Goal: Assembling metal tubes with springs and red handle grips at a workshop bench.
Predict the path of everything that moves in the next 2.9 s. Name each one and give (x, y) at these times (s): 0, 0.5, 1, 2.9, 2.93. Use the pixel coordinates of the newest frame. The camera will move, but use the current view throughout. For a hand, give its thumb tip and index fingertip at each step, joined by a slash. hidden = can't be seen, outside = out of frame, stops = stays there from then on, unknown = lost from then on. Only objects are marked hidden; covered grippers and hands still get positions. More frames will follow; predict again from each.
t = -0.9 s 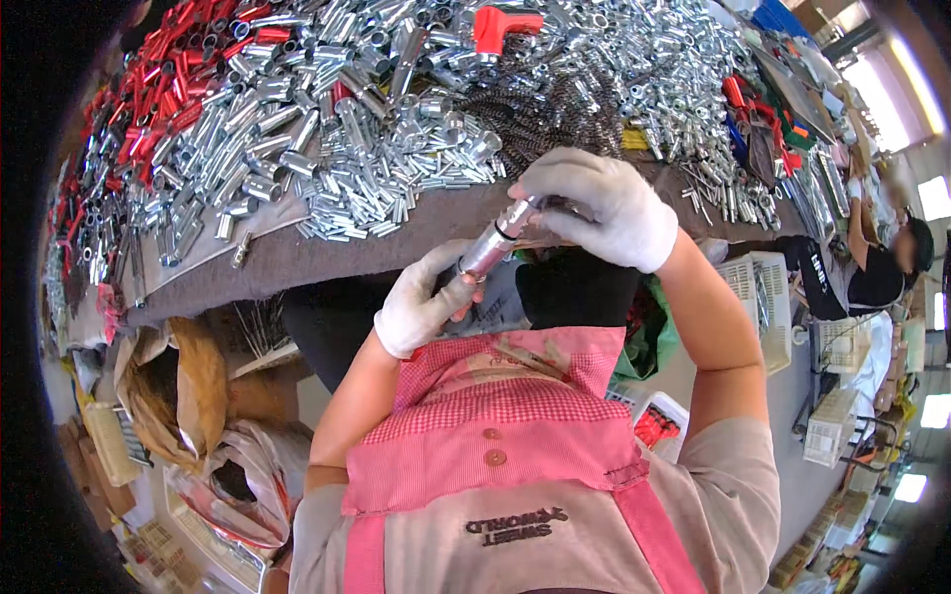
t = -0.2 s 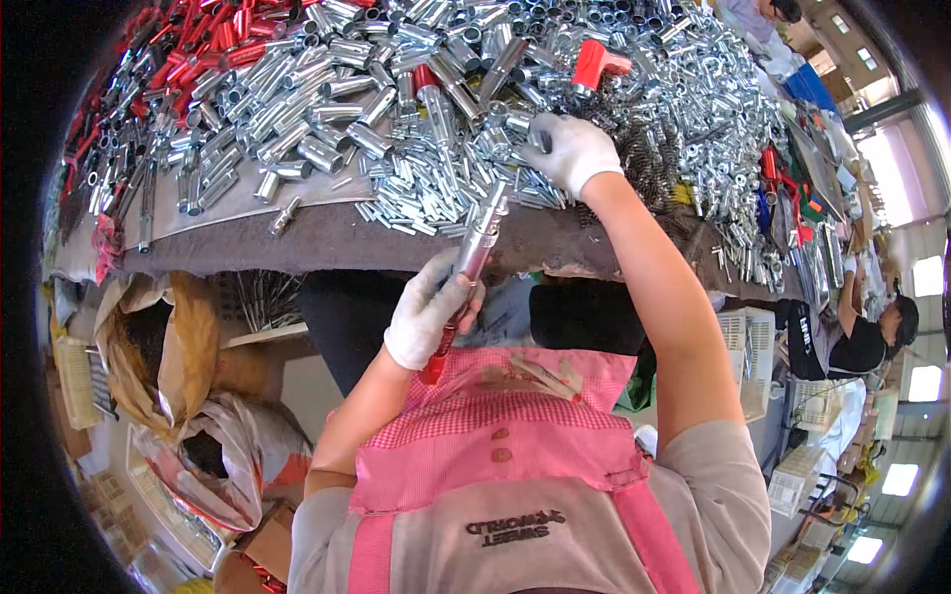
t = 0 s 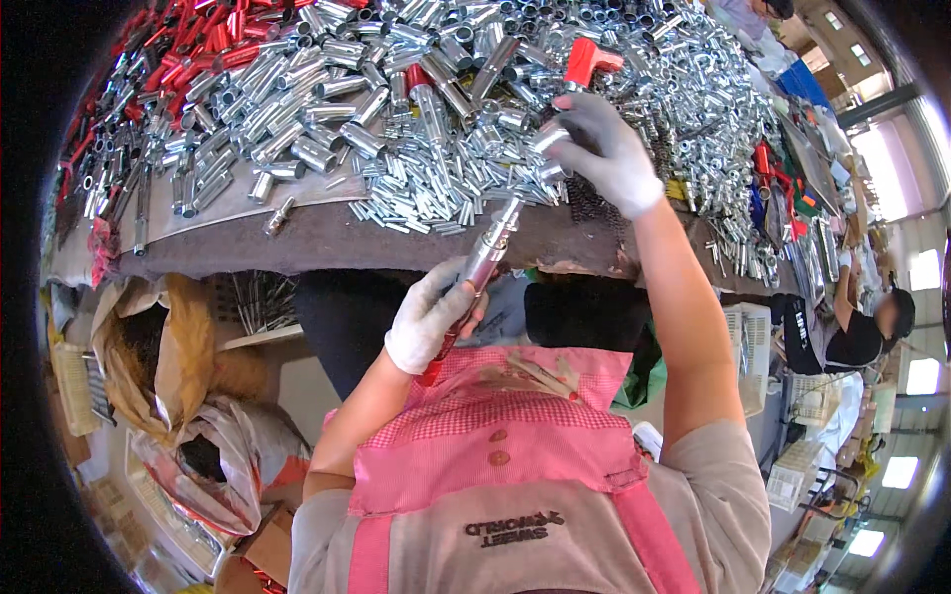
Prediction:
metal tube assembly with red handle grip: (475, 276) (525, 319) (540, 350) (467, 325) (466, 327)
short silver metal sleeve: (550, 137) (589, 299) (596, 326) hidden hidden
left hand: (469, 284)/(487, 271) (529, 335)/(538, 309) (548, 353)/(554, 336) (487, 330)/(486, 318) (487, 321)/(485, 308)
right hand: (555, 151)/(558, 123) (615, 293)/(604, 243) (606, 333)/(576, 260) (482, 336)/(490, 333) (476, 331)/(486, 330)

